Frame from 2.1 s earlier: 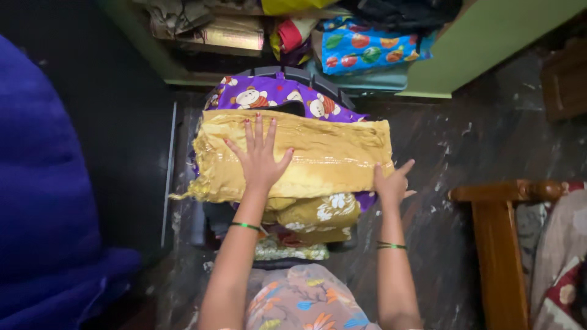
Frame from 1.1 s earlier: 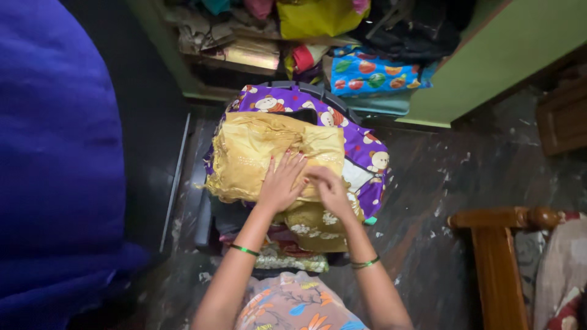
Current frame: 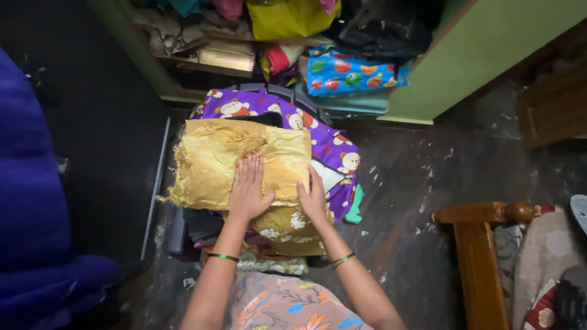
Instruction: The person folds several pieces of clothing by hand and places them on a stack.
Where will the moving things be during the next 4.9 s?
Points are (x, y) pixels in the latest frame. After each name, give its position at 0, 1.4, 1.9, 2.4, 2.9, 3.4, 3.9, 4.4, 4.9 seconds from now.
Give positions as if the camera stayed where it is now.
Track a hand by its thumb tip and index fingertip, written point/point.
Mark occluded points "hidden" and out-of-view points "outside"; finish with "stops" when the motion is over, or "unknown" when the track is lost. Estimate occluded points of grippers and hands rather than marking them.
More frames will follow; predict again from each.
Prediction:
golden yellow garment: (244, 165) (211, 165) (211, 160) (218, 165) (220, 170) (207, 173) (270, 291) outside outside
left hand: (272, 190)/(258, 156) (182, 179)/(181, 155) (209, 180)/(195, 153) (207, 187)/(190, 163) (211, 196)/(194, 180) (199, 204)/(193, 176) (250, 301)/(267, 294) outside outside
right hand: (300, 183)/(311, 165) (199, 180)/(217, 153) (198, 167)/(203, 139) (201, 170)/(207, 142) (205, 176)/(211, 149) (211, 203)/(215, 173) (276, 294)/(284, 276) outside outside

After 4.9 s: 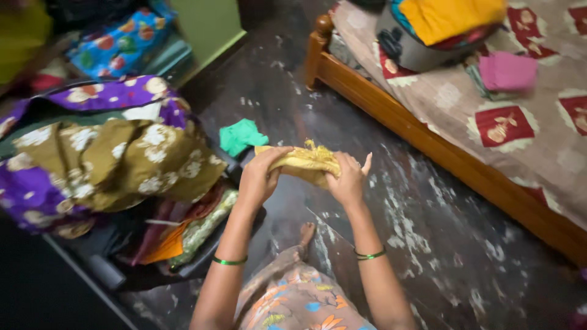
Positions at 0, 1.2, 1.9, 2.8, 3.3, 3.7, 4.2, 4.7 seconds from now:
golden yellow garment: (303, 163) (449, 111) (493, 91) (508, 74) (496, 83) (477, 96) (469, 102) (487, 91)
left hand: (281, 166)/(288, 149) (465, 93)/(480, 74) (524, 62)/(535, 46) (541, 45)/(545, 32) (523, 52)/(526, 39) (498, 100)/(495, 80) (485, 112)/(483, 93) (501, 95)/(500, 79)
right hand: (326, 172)/(331, 156) (504, 108)/(514, 96) (550, 77)/(559, 71) (562, 52)/(566, 46) (543, 58)/(547, 53) (497, 97)/(504, 79) (486, 95)/(489, 82) (498, 87)/(505, 72)

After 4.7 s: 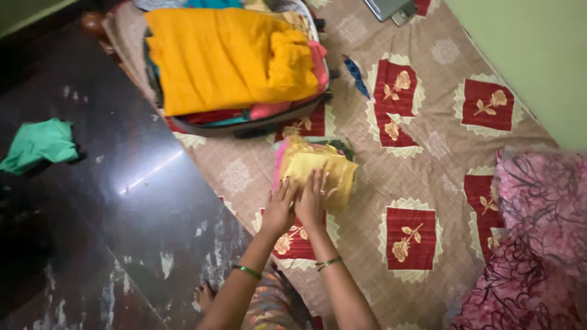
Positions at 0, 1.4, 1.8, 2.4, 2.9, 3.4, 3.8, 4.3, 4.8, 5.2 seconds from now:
golden yellow garment: (317, 174) (359, 151) stops
mint green garment: (39, 144) (39, 144) (39, 144) (39, 144) (37, 158) outside outside outside outside outside
left hand: (292, 205)/(295, 183) outside outside (26, 187)/(13, 175) (24, 176)/(13, 166) (14, 189)/outside outside outside outside (15, 232)/(5, 214)
right hand: (297, 189)/(312, 169) outside outside (68, 176)/(69, 170) (61, 175)/(62, 170) outside outside outside outside outside

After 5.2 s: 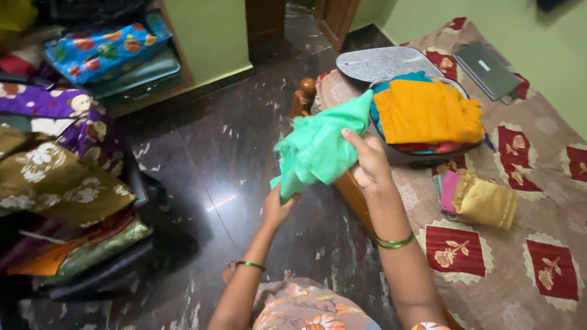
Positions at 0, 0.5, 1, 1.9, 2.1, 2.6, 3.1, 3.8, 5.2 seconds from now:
mint green garment: (321, 147) (326, 153) (300, 205) (304, 150) (295, 148) (253, 175) (239, 169) (245, 172) (159, 158)
left hand: (297, 195)/(285, 180) (316, 179)/(318, 185) (297, 176)/(298, 180) (268, 180)/(266, 169) (261, 169)/(264, 164) (250, 148)/(254, 135) (219, 160)/(226, 158) (244, 137)/(264, 133) (131, 120)/(144, 116)
right hand: (345, 133)/(342, 119) (363, 135)/(361, 125) (336, 181)/(322, 185) (341, 112)/(336, 108) (342, 120)/(341, 110) (267, 154)/(270, 144) (263, 146)/(266, 138) (277, 155)/(275, 136) (165, 128)/(167, 114)

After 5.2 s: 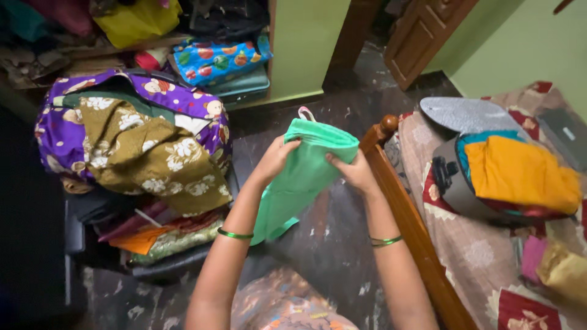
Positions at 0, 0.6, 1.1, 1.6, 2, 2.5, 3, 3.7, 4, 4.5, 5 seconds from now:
mint green garment: (303, 179) (285, 115) (224, 57) (162, 126) (163, 127) (167, 123) (169, 125) (169, 132) (165, 124) (175, 143) (193, 135)
left hand: (298, 143)/(305, 141) (284, 56)/(286, 59) (212, 38)/(214, 25) (86, 129)/(78, 122) (40, 122)/(27, 101) (96, 109)/(77, 90) (162, 146)/(136, 127) (166, 152)/(139, 132) (205, 124)/(184, 101) (217, 125)/(190, 107) (217, 126)/(190, 109)
right hand: (329, 156)/(329, 143) (295, 75)/(295, 65) (221, 83)/(231, 44) (144, 147)/(144, 120) (144, 147)/(144, 123) (175, 142)/(175, 126) (204, 151)/(201, 136) (258, 145)/(257, 146) (261, 143)/(257, 149) (253, 133)/(244, 146) (277, 111)/(273, 112)

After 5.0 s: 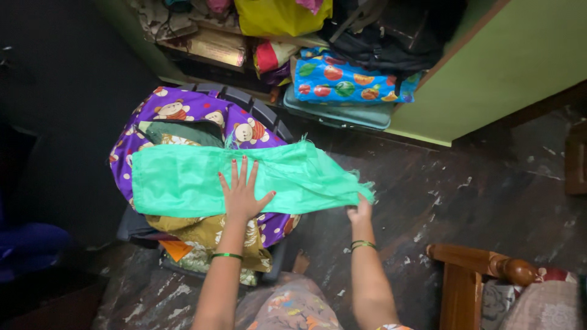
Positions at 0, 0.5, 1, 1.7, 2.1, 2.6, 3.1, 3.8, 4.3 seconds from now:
mint green garment: (248, 179) (233, 179) (232, 175) (225, 173) (224, 180) (238, 176) (216, 183) (213, 184) (223, 184)
left hand: (274, 193)/(255, 160) (271, 191)/(252, 159) (241, 164)/(228, 146) (238, 157)/(221, 135) (236, 160)/(218, 138) (238, 159)/(221, 143) (221, 179)/(215, 165) (177, 174)/(177, 164) (159, 170)/(149, 159)
right hand: (359, 185)/(354, 179) (317, 183)/(321, 179) (322, 164)/(323, 166) (309, 151)/(312, 142) (325, 186)/(303, 204) (340, 172)/(332, 170) (274, 170)/(277, 155) (270, 176)/(275, 161) (309, 156)/(315, 146)

